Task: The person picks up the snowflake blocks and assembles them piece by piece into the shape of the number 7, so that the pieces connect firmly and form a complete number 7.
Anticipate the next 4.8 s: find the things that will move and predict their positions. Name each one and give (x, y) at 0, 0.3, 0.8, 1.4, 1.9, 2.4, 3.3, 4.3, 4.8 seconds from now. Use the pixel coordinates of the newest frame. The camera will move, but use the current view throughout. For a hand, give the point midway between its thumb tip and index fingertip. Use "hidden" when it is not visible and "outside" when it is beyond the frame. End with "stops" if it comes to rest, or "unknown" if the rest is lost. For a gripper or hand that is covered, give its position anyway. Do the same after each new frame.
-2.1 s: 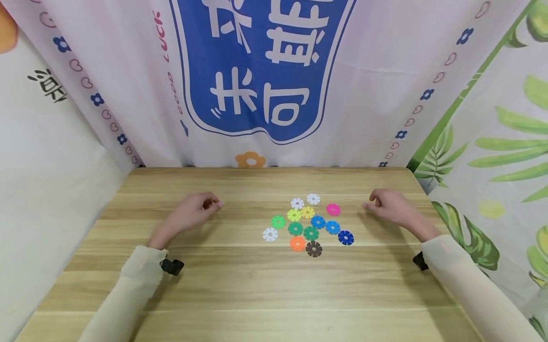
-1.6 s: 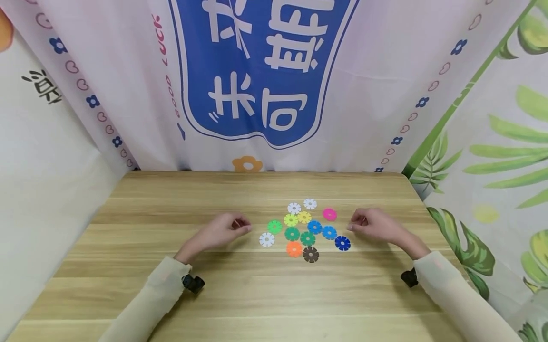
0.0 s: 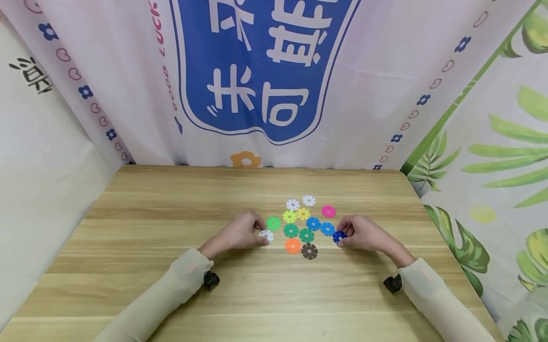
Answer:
white snowflake block: (266, 236) (266, 236) (268, 237) (272, 229) (275, 225) (276, 219) (276, 220) (279, 227) (282, 225)
dark blue snowflake block: (340, 237) (339, 237) (341, 239) (322, 229) (308, 223) (296, 220) (291, 219) stops
left hand: (259, 237) (259, 237) (259, 237) (261, 228) (264, 226) (266, 220) (268, 223) (270, 229) (271, 228)
right hand: (331, 238) (331, 238) (335, 236) (319, 228) (302, 224) (292, 221) (288, 222) (285, 230) (287, 227)

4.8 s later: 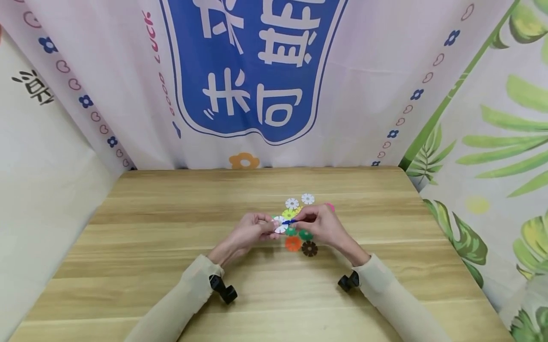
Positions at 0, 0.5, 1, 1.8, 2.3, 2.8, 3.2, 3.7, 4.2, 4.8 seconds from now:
white snowflake block: (280, 224) (271, 225) (266, 229) (266, 231) (264, 230) (265, 230) (266, 230) (267, 233) (269, 238) (270, 238)
dark blue snowflake block: (289, 222) (281, 224) (276, 227) (276, 230) (274, 229) (275, 229) (277, 229) (277, 231) (279, 238) (280, 236)
pink snowflake block: (330, 206) (330, 206) (327, 210) (327, 210) (319, 211) (302, 224) (296, 227) (290, 230) (290, 238) (291, 237)
left hand: (270, 227) (263, 228) (258, 232) (257, 234) (257, 232) (257, 231) (259, 232) (259, 235) (259, 240) (261, 239)
right hand: (285, 225) (313, 211) (319, 210) (322, 211) (316, 207) (299, 223) (293, 227) (287, 230) (287, 237) (288, 236)

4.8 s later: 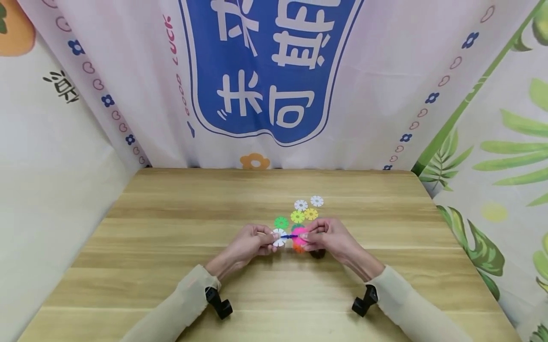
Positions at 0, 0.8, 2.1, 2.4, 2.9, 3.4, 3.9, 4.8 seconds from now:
white snowflake block: (278, 237) (268, 230) stops
dark blue snowflake block: (289, 237) (279, 229) stops
pink snowflake block: (300, 237) (290, 228) stops
light blue snowflake block: (336, 229) (336, 229) (333, 231) (319, 230) (309, 227) (305, 228) (300, 229) (300, 229)
right hand: (296, 236) (325, 223) (326, 230) (316, 228) (305, 226) (301, 229) (298, 231) (297, 231)

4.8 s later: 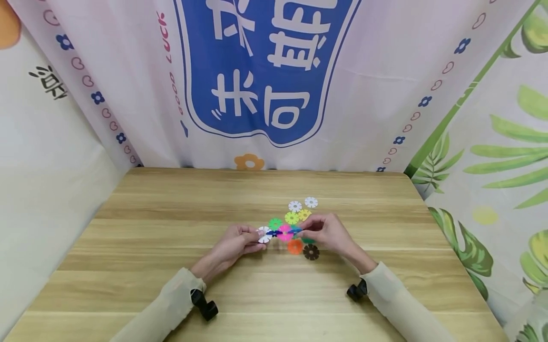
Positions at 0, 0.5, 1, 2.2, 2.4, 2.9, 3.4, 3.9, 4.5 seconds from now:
light blue snowflake block: (315, 225) (315, 225) (315, 225) (306, 230) (304, 231) (302, 233) (300, 232) (299, 230) (299, 221)
right hand: (291, 233) (312, 213) (308, 226) (303, 227) (301, 229) (298, 231) (298, 231) (296, 228) (297, 221)

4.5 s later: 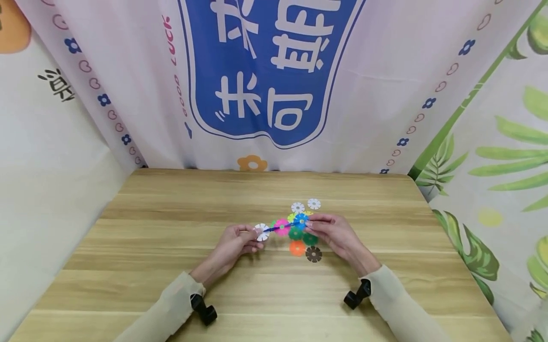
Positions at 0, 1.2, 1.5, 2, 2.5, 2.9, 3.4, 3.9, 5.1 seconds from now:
white snowflake block: (261, 232) (268, 280) (267, 280) (267, 280) (268, 279) (267, 275) (278, 271) (274, 274) (278, 279)
dark blue snowflake block: (271, 229) (273, 267) (270, 267) (268, 268) (269, 265) (269, 263) (276, 258) (274, 261) (279, 267)
pink snowflake block: (282, 227) (277, 256) (273, 255) (270, 256) (270, 254) (269, 251) (272, 247) (273, 249) (279, 254)
light blue snowflake block: (292, 224) (281, 246) (276, 244) (271, 244) (271, 243) (269, 240) (270, 236) (272, 237) (279, 244)
light blue snowflake block: (301, 222) (286, 237) (279, 234) (273, 234) (272, 232) (270, 230) (268, 226) (271, 228) (279, 234)
brown snowflake block: (313, 254) (313, 254) (313, 254) (313, 254) (312, 256) (313, 256) (312, 254) (302, 234) (291, 230)
left hand: (254, 234) (274, 242) (269, 240) (262, 242) (262, 239) (261, 236) (258, 234) (261, 235) (269, 239)
right hand: (300, 222) (284, 230) (296, 232) (307, 256) (308, 257) (309, 258) (308, 252) (300, 235) (288, 234)

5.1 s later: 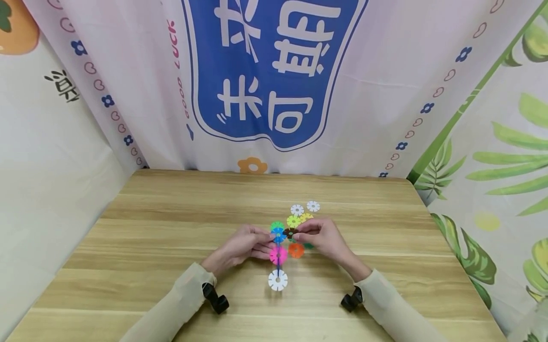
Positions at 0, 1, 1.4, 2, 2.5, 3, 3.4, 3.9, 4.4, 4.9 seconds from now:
dark green snowflake block: (309, 245) (309, 245) (309, 245) (309, 245) (312, 240) (313, 240) (313, 240) (304, 236) (301, 235) (297, 239)
right hand: (287, 235) (286, 244) (286, 242) (302, 242) (303, 241) (307, 241) (308, 240) (299, 236) (297, 234) (294, 238)

